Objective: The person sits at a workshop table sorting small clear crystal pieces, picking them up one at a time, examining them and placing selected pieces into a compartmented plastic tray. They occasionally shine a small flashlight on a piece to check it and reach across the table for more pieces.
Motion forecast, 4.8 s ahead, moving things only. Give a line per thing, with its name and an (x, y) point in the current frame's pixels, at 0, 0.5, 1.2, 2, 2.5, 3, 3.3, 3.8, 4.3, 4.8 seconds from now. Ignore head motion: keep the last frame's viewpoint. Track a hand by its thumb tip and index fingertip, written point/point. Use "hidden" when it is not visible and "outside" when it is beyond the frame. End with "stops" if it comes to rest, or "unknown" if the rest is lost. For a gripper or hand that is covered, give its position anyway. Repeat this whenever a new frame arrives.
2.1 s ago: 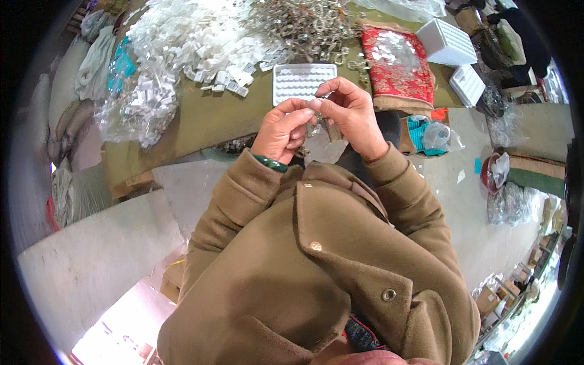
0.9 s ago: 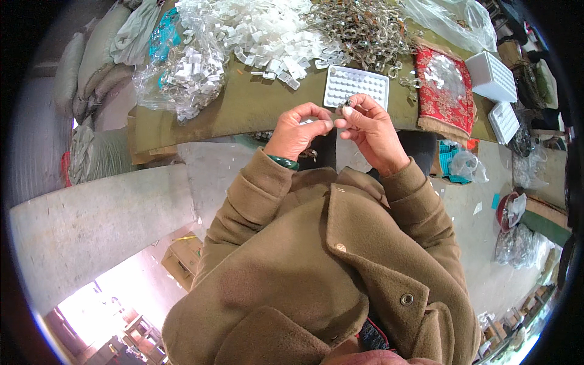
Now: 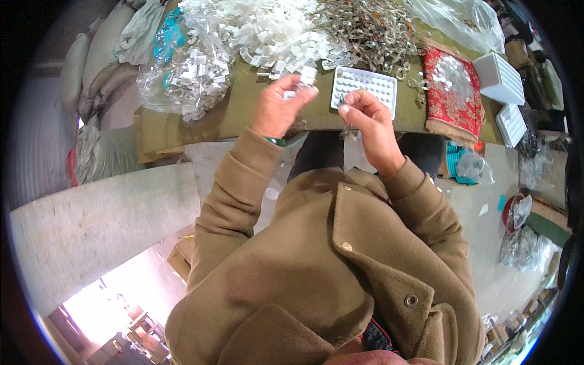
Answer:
metal keychain with clasp: (347, 130) (351, 133) (339, 136) (350, 121) (338, 115) (337, 121) (336, 124) (334, 127) (335, 132) (357, 147)
small hinged plastic case: (308, 77) (331, 104) (340, 100) (320, 103) (317, 101) (320, 100) (320, 100) (318, 103) (321, 106) (348, 119)
empty white compartment tray: (364, 92) (364, 92) (364, 92) (364, 92) (364, 92) (365, 93) (363, 92) (365, 91) (388, 71) (536, 143)
left hand: (313, 89)/(312, 83) (324, 114)/(333, 102) (336, 118)/(334, 100) (315, 105)/(322, 103) (310, 105)/(316, 104) (319, 110)/(324, 107) (316, 110)/(322, 107) (315, 112)/(321, 108) (318, 116)/(323, 113) (343, 127)/(348, 123)
right hand: (343, 109)/(346, 106) (349, 108)/(348, 109) (341, 116)/(340, 115) (339, 116)/(344, 111) (345, 117)/(345, 105) (345, 70)/(344, 68) (351, 73)/(351, 65) (362, 112)/(368, 112) (411, 93)/(411, 92) (536, 154)/(534, 152)

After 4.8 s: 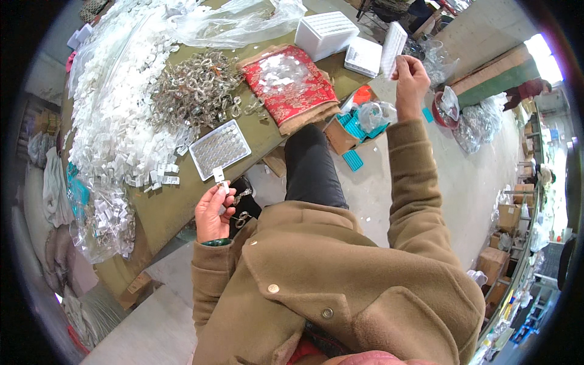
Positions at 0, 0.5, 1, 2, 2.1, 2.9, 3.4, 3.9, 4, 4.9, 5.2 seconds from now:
metal keychain with clasp: (243, 194) (251, 190) (260, 188) (256, 193) (256, 193) (259, 190) (261, 194) (263, 191) (263, 190) (280, 190) (285, 188)
small hinged plastic case: (221, 180) (232, 177) (242, 171) (239, 176) (239, 177) (243, 173) (247, 172) (247, 173) (247, 173) (265, 172) (271, 169)
empty white compartment tray: (393, 49) (371, 56) (362, 51) (372, 60) (372, 61) (378, 57) (363, 52) (376, 49) (405, 47) (374, 101) hidden
thin stack of empty white trays: (363, 57) (363, 57) (363, 57) (363, 57) (363, 57) (363, 57) (356, 62) (367, 52) (400, 49) (371, 100) (372, 94)
left hand: (220, 189)/(224, 182) (231, 184)/(234, 179) (241, 179)/(245, 175) (238, 183)/(243, 178) (238, 183)/(243, 178) (241, 180)/(246, 176) (245, 180)/(250, 175) unknown
right hand: (399, 57)/(396, 58) (389, 70)/(385, 67) (389, 49)/(387, 48) (368, 70)/(366, 83) (369, 70)/(367, 82) (378, 68)/(379, 82) (361, 65)/(370, 85) (377, 55)/(377, 65) (403, 58)/(404, 69) (391, 90)/(384, 96) (375, 53)/(378, 62)

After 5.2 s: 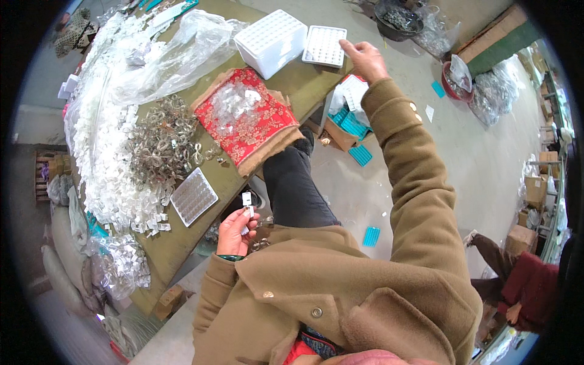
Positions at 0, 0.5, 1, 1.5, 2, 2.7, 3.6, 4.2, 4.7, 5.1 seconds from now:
metal keychain with clasp: (265, 220) (262, 223) (262, 224) (263, 227) (228, 237) (222, 230) (224, 230) (220, 226) hidden hidden
small hinged plastic case: (248, 203) (245, 206) (245, 208) (246, 209) (209, 225) (204, 222) (205, 216) (206, 220) (202, 219) (197, 221)
thin stack of empty white trays: (324, 46) (345, 36) (364, 88) (347, 97) stops
left hand: (246, 213)/(250, 208) (243, 215)/(248, 209) (243, 216)/(248, 212) (244, 218)/(251, 212) (210, 234)/(215, 228) (206, 233)/(210, 223) (209, 231)/(210, 217) (206, 228)/(211, 222) (203, 228)/(210, 223) (201, 232)/(205, 222)
right hand: (342, 44)/(353, 52) (355, 46)/(364, 53) (370, 98)/(372, 107) (355, 155)/(352, 150) (237, 181)/(235, 179) (222, 189)/(222, 185) (207, 225)/(202, 221) (212, 205)/(210, 202) (215, 192)/(213, 190) (202, 216)/(197, 212)

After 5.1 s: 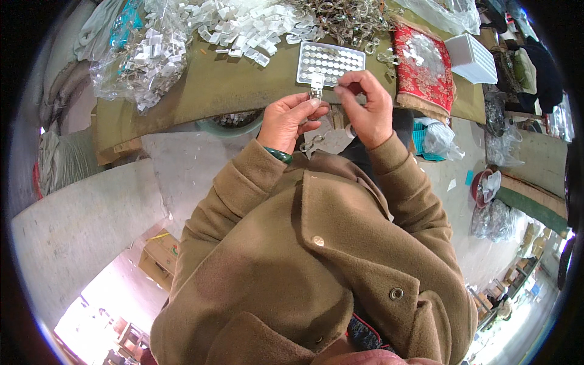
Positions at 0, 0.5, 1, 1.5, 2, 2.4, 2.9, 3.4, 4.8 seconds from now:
metal keychain with clasp: hidden hidden (308, 111) (323, 118) (328, 132) (332, 142) (347, 128) (351, 133) (322, 121)
small hinged plastic case: (317, 88) (310, 87) (297, 78) (310, 92) (323, 98) (341, 114) (363, 107) (365, 109) (326, 84)
left hand: (313, 101)/(319, 96) (308, 97)/(312, 90) (292, 91)/(302, 87) (293, 94)/(304, 95) (306, 91)/(317, 99) (337, 111)/(344, 113) (364, 105)/(370, 112) (365, 107)/(372, 115) (317, 77)/(333, 85)
right hand: (341, 91)/(343, 83) (321, 93)/(316, 90) (301, 78)/(299, 84) (314, 84)/(298, 83) (323, 109)/(322, 88) (357, 126)/(358, 103) (427, 86)/(426, 83) (426, 86)/(428, 86) (340, 85)/(336, 79)

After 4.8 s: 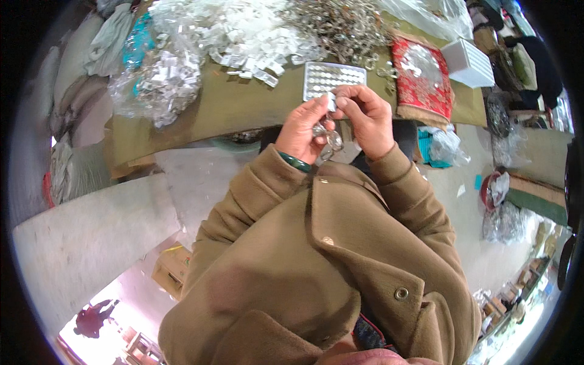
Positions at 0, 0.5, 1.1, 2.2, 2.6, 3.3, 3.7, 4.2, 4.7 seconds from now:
metal keychain with clasp: (328, 137) (315, 137) (287, 139) hidden hidden hidden hidden hidden hidden
small hinged plastic case: (330, 102) (320, 105) (291, 98) hidden hidden hidden hidden hidden hidden
metal keychain with clasp: hidden hidden hidden (361, 96) (336, 101) (321, 104) (320, 104) (314, 110) (299, 133)
left hand: (321, 96)/(336, 103) (311, 98)/(320, 105) (283, 92)/(290, 85) (354, 97)/(349, 79) (335, 106)/(335, 104) (328, 103)/(327, 100) (326, 105)/(325, 101) (292, 101)/(292, 91) (240, 82)/(235, 76)
right hand: (342, 103)/(338, 97) (331, 102)/(328, 98) (335, 112)/(330, 102) (375, 105)/(373, 96) (366, 97)/(361, 90) (343, 96)/(347, 89) (333, 101)/(337, 99) (327, 108)/(330, 106) (307, 124)/(311, 123)

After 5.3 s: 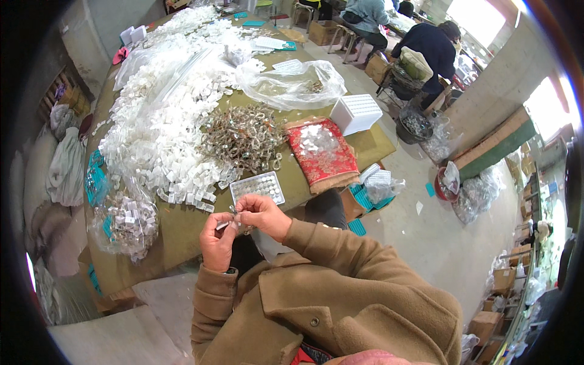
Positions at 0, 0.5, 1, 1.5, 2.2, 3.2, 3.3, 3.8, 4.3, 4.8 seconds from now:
metal keychain with clasp: (239, 222) (248, 230) (249, 228) (249, 230) (256, 232) (244, 218) (243, 218) (250, 221) (263, 228) (269, 229)
small hinged plastic case: (224, 224) (228, 212) (234, 212) (236, 204) (240, 206) (226, 210) (226, 210) (230, 214) (244, 218) (252, 220)
left hand: (235, 223)/(229, 217) (236, 222)/(231, 210) (232, 219)/(228, 206) (235, 219)/(234, 205) (239, 218)/(236, 205) (231, 216)/(233, 211) (230, 215)/(232, 210) (223, 216)/(230, 209) (242, 226)/(247, 221) (254, 227)/(258, 224)
right hand: (239, 217)/(239, 214) (243, 217)/(241, 218) (241, 217)/(242, 217) (242, 216)/(242, 216) (249, 217)/(249, 215) (248, 216)/(244, 209) (247, 217)/(243, 209) (247, 218)/(244, 209) (283, 202)/(283, 198) (272, 200)/(271, 197)

